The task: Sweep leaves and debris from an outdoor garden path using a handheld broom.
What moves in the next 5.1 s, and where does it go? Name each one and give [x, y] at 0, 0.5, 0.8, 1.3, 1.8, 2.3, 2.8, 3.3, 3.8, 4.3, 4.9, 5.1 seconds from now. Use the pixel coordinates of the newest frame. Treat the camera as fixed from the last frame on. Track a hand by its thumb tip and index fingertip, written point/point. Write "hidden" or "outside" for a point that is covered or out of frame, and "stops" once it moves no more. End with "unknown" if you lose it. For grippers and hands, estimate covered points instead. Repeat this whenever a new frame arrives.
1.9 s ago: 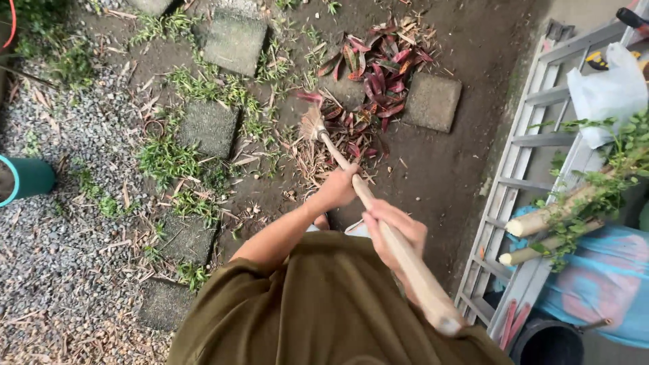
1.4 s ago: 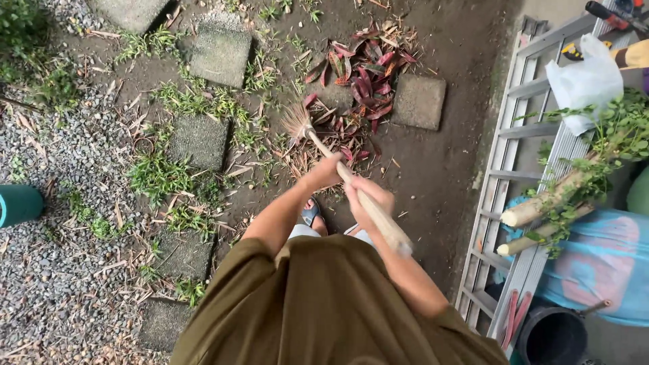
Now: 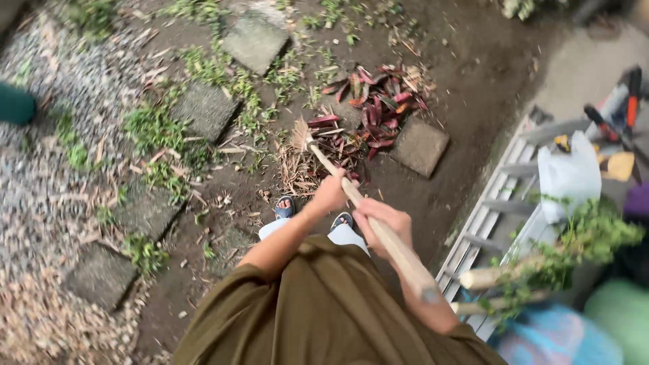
wooden-handled stick broom: [355, 196] [359, 211] [328, 227] [325, 220] [269, 198] [263, 184] [298, 195] [338, 195] [326, 160] [263, 122] [179, 51] [201, 81]
left hand: [357, 184]/[348, 180] [357, 198]/[348, 193] [323, 205]/[314, 206] [330, 203]/[323, 203] [282, 191]/[275, 182] [278, 179]/[274, 168] [308, 177]/[305, 174] [339, 181]/[332, 176] [327, 146]/[320, 143] [278, 130]/[275, 126] [201, 61]/[195, 54] [229, 88]/[229, 83]
right hand: [357, 213]/[359, 210] [365, 234]/[364, 224] [337, 255]/[337, 250] [316, 243]/[314, 233] [261, 214]/[263, 209] [251, 203]/[254, 197] [283, 208]/[286, 204] [326, 203]/[329, 201] [316, 166]/[321, 165] [235, 105]/[240, 99] [158, 50]/[158, 40] [155, 67]/[155, 60]

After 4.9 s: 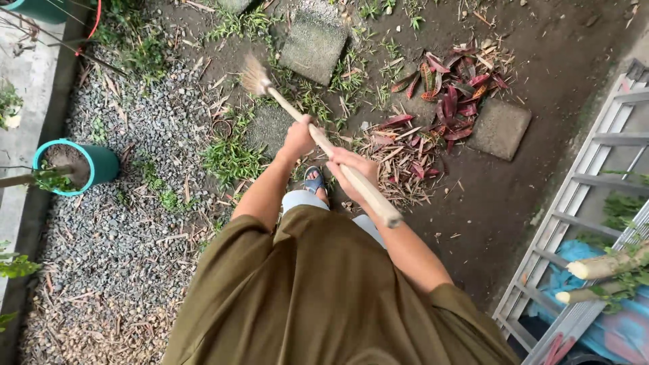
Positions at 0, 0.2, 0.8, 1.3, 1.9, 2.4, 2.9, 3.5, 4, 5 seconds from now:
wooden-handled stick broom: [321, 140] [352, 170] [366, 186] [313, 155] [370, 186] [404, 194] [408, 143] [451, 114] [377, 34] [329, 92]
left hand: [323, 130]/[314, 122] [352, 151]/[350, 144] [368, 172]/[361, 162] [313, 140]/[303, 131] [367, 161]/[360, 151] [408, 184]/[402, 172] [407, 125]/[405, 113] [436, 115]/[431, 106] [372, 56]/[381, 43] [337, 107]/[347, 94]
right hand: [333, 167]/[335, 159] [349, 197]/[352, 193] [362, 212]/[367, 206] [320, 191]/[322, 182] [374, 215]/[380, 208] [401, 205]/[410, 204] [407, 159]/[418, 155] [478, 87]/[488, 84] outside [325, 68]/[331, 68]

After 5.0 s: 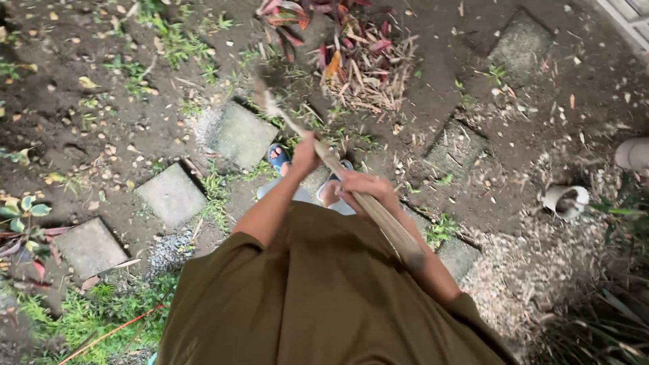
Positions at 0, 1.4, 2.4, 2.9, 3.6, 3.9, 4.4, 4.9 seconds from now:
wooden-handled stick broom: [335, 165] [401, 169] [298, 39] outside outside outside outside outside
left hand: [332, 146]/[320, 133] [383, 150]/[379, 139] [326, 50]/[325, 42] outside outside outside outside [225, 31]/[231, 21]
right hand: [341, 188]/[345, 184] [411, 182]/[421, 186] outside/[253, 12] outside outside outside outside outside

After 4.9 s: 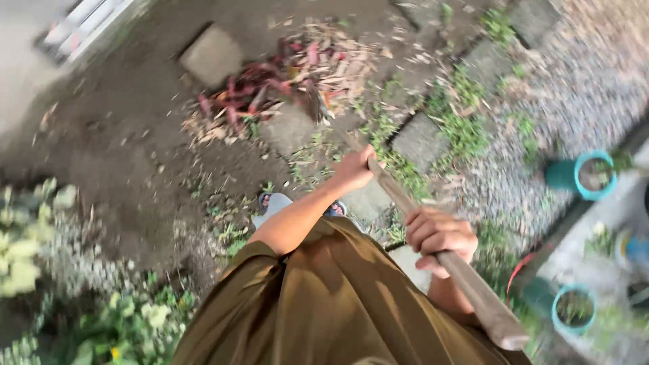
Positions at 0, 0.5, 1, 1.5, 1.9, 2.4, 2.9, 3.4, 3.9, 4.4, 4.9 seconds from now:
wooden-handled stick broom: [404, 203] [414, 247] [406, 261] [441, 217] [503, 199] [573, 145] outside outside outside outside outside
left hand: [382, 164]/[370, 159] [399, 221]/[395, 212] [393, 251]/[397, 240] [427, 208]/[433, 198] [467, 195]/[475, 187] [529, 148]/[530, 140] [606, 74]/[601, 67] outside outside outside outside
right hand: [415, 265]/[423, 252] [444, 288]/[448, 299] [421, 285]/[421, 304] [459, 234]/[456, 249] [560, 211]/[562, 229] outside outside outside outside outside outside

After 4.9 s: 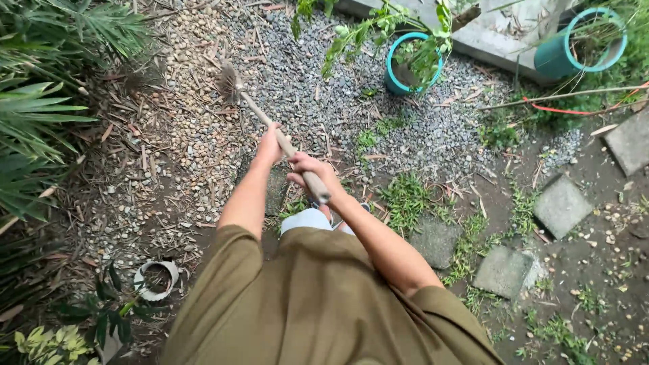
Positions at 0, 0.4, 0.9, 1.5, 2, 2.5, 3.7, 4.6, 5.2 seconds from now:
wooden-handled stick broom: [281, 140] [336, 182] [248, 118] [255, 103] [263, 134] [283, 163] [266, 136] [301, 165] [329, 171]
left hand: [281, 124]/[286, 127] [346, 171]/[335, 166] [257, 105]/[253, 103] [265, 84]/[264, 87] [281, 125]/[273, 119] [297, 151]/[289, 147] [283, 128]/[277, 125] [297, 137]/[296, 137] [340, 158]/[331, 151]
right hand: [291, 179]/[294, 173] [347, 238]/[354, 233] [246, 152]/[251, 146] [240, 132]/[248, 130] [252, 183]/[255, 175] [266, 198]/[268, 190] [253, 165]/[260, 160] [300, 214]/[303, 210] [317, 211]/[318, 211]

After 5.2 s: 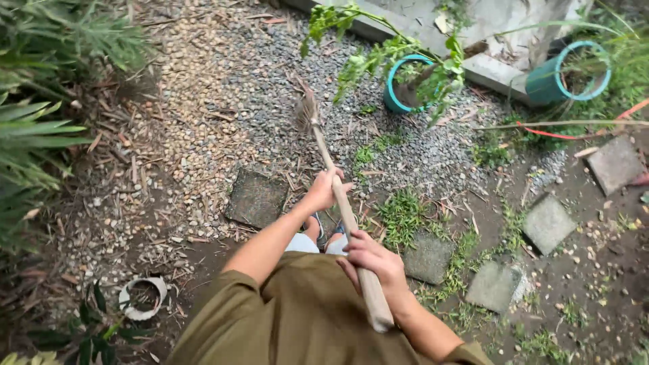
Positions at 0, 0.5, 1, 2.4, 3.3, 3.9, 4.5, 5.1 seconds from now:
wooden-handled stick broom: [343, 203] [354, 206] [383, 208] [443, 291] [426, 270] [483, 285] [486, 293] [495, 301]
left hand: [348, 185]/[339, 176] [361, 190]/[353, 183] [386, 200]/[377, 195] [429, 257]/[418, 249] [411, 238]/[397, 230] [449, 244]/[433, 237] [447, 244]/[435, 243] [460, 254]/[447, 247]
right hand: [340, 254]/[342, 254] [349, 244]/[356, 247] [388, 253]/[394, 248] [478, 364]/[483, 360] [463, 334]/[475, 332] [532, 349]/[544, 351] [535, 359]/outside outside

